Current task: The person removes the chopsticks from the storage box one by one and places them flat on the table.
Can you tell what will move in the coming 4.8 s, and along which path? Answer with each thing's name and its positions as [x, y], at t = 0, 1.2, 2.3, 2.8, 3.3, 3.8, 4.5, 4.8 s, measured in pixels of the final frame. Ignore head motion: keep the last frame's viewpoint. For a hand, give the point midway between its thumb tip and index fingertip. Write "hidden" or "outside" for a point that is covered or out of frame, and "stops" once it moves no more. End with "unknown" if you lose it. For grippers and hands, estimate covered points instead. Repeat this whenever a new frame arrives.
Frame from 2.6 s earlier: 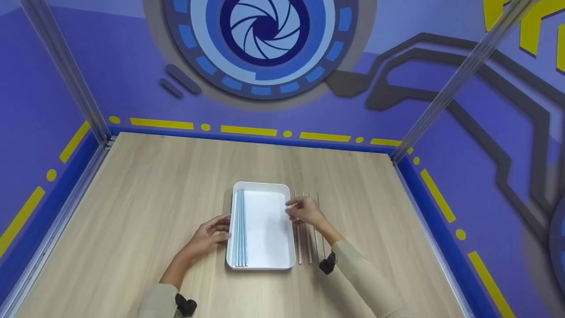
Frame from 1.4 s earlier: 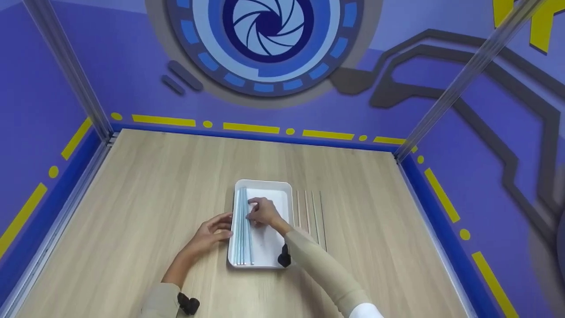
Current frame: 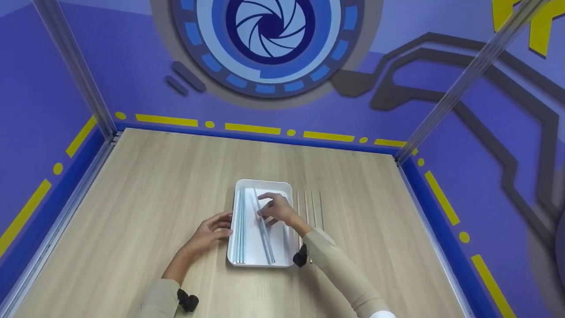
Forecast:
blue chopstick: [263, 223] [292, 218] [326, 229] stops
right hand: [261, 209] [294, 203] [329, 214] [332, 216] [332, 215] [333, 215] [323, 212] [310, 208]

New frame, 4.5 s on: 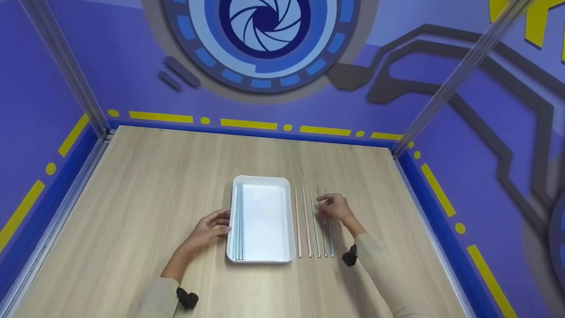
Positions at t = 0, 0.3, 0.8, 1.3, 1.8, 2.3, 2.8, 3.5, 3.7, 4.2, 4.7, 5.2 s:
blue chopstick: [243, 221] [243, 221] [243, 221] [243, 221] [243, 221] [244, 221] [260, 223] [266, 219] [269, 217] [277, 215] [290, 213] [306, 214]
right hand: [322, 206] [308, 203] [278, 205] [250, 210] [248, 212] [249, 212] [259, 215] [263, 208] [267, 206] [276, 203] [289, 202] [306, 203]

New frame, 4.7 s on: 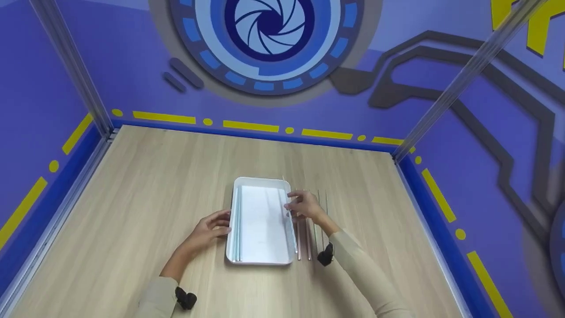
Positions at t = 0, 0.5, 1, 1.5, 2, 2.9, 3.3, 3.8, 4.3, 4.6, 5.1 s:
blue chopstick: [290, 216] [306, 216] [327, 219] [340, 223] [339, 228] [336, 225] stops
right hand: [290, 204] [307, 205] [327, 208] [341, 214] [341, 218] [342, 215] [322, 206] [284, 205] [249, 214] [244, 212] [250, 214]

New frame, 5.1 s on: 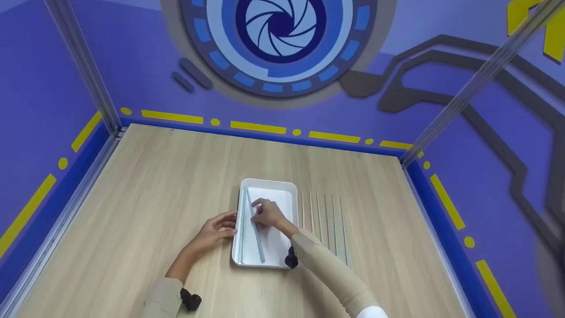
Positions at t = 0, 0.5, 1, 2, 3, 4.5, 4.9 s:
light teal chopstick: [255, 224] [266, 224] [273, 222] [296, 217] [345, 226] [353, 234] [351, 233]
right hand: [256, 216] [262, 219] [270, 212] [295, 207] [344, 213] [353, 223] [354, 223]

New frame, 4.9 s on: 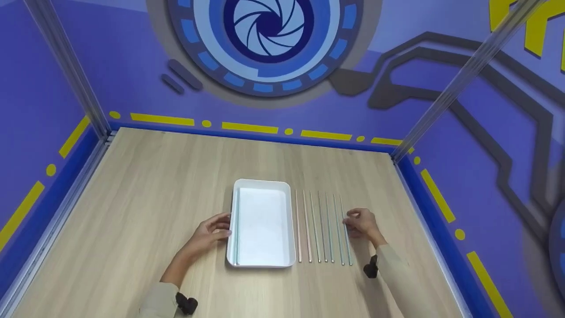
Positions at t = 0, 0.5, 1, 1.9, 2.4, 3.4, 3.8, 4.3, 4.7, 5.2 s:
pale green chopstick: [237, 226] [237, 226] [237, 226] [237, 226] [239, 226] [245, 226] [253, 228] [262, 225] [268, 222] [275, 216]
right hand: [348, 220] [323, 212] [284, 207] [243, 215] [245, 216] [247, 218] [251, 220] [260, 216] [267, 211] [275, 204]

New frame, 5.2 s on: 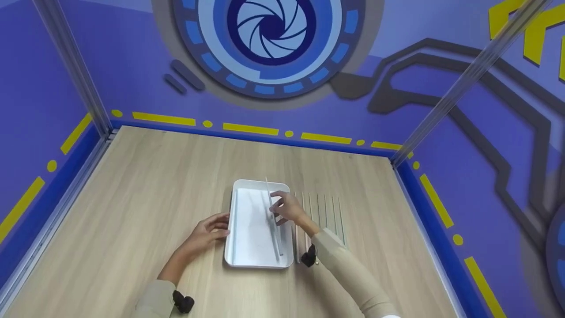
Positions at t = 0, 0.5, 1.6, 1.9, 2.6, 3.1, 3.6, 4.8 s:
pale green chopstick: [274, 217] [285, 214] [311, 218] [324, 221] [348, 230] stops
right hand: [274, 205] [286, 204] [312, 207] [325, 210] [348, 220] [350, 224] [351, 222] [260, 219]

